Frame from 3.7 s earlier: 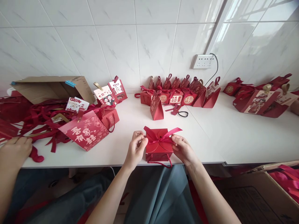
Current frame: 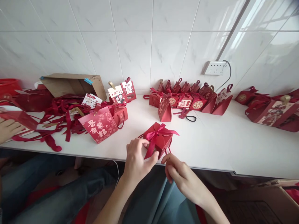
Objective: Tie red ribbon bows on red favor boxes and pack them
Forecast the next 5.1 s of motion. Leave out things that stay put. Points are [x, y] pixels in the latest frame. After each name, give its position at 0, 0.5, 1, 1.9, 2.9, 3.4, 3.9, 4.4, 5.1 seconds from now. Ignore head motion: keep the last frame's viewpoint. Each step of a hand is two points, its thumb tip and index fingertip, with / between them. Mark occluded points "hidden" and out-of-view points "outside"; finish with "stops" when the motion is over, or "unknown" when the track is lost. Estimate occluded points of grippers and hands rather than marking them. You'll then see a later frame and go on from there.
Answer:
red favor box with ribbon bow: [158, 140] [158, 141] [157, 145] [153, 144] [156, 146] stops
left hand: [153, 151]/[149, 146] [145, 135]/[144, 142] [147, 145]/[148, 154] [142, 144]/[141, 154] [135, 131]/[134, 137] [147, 131]/[142, 139] [147, 135]/[142, 144] [148, 136]/[143, 145] [148, 135]/[147, 134]
right hand: [166, 163]/[163, 169] [167, 147]/[173, 132] [159, 156]/[172, 129] [155, 156]/[166, 126] [181, 148]/[177, 128] [166, 136]/[171, 147] [169, 135]/[171, 144] [161, 145]/[155, 141] [162, 159]/[154, 152]

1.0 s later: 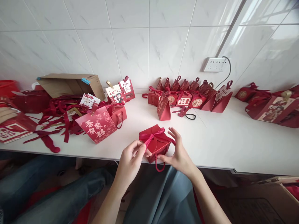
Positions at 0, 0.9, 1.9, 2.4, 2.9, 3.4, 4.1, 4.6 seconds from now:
left hand: [146, 144]/[146, 153] [140, 143]/[140, 153] [133, 130]/[133, 136] [146, 130]/[141, 138] [145, 134]/[141, 143] [147, 134]/[141, 144] [147, 134]/[145, 132] [156, 137]/[156, 137]
right hand: [158, 155]/[171, 127] [153, 155]/[165, 124] [179, 147]/[176, 126] [164, 134]/[170, 146] [168, 133]/[170, 143] [159, 144]/[153, 140] [160, 158]/[152, 151] [150, 179]/[146, 174]

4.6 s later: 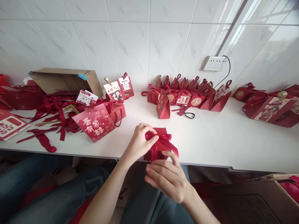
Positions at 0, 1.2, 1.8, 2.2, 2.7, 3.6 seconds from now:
red favor box with ribbon bow: [157, 143] [159, 144] [158, 144] [157, 144] [158, 144] [179, 153]
left hand: [156, 136]/[156, 136] [155, 137]/[163, 137] [154, 135]/[160, 131] [146, 132]/[146, 136] [146, 134]/[143, 142] unknown
right hand: [151, 178]/[147, 173] [169, 151]/[169, 166] [169, 173]/[168, 183] [174, 162]/[175, 132] [160, 160]/[165, 127] [178, 162]/[209, 136]

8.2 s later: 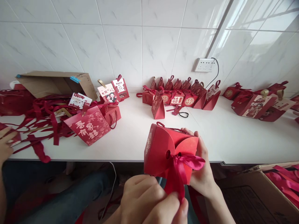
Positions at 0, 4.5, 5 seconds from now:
red favor box with ribbon bow: [171, 154] outside outside

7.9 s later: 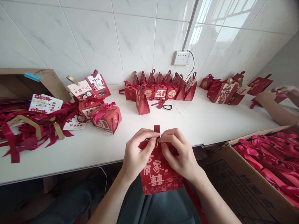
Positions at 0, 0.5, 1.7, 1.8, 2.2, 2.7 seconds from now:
red floral triangular favor box with gold characters: [161, 168] [164, 170] [170, 163] [169, 166] [166, 162] [167, 147]
left hand: [155, 137]/[160, 136] [159, 134]/[165, 134] [170, 130]/[177, 128] [168, 133]/[176, 127] [160, 129]/[169, 118] [159, 104]/[174, 92]
right hand: [165, 143]/[158, 144] [169, 142]/[165, 142] [180, 138]/[179, 133] [177, 137]/[175, 133] [170, 129]/[166, 126] [173, 106]/[170, 103]

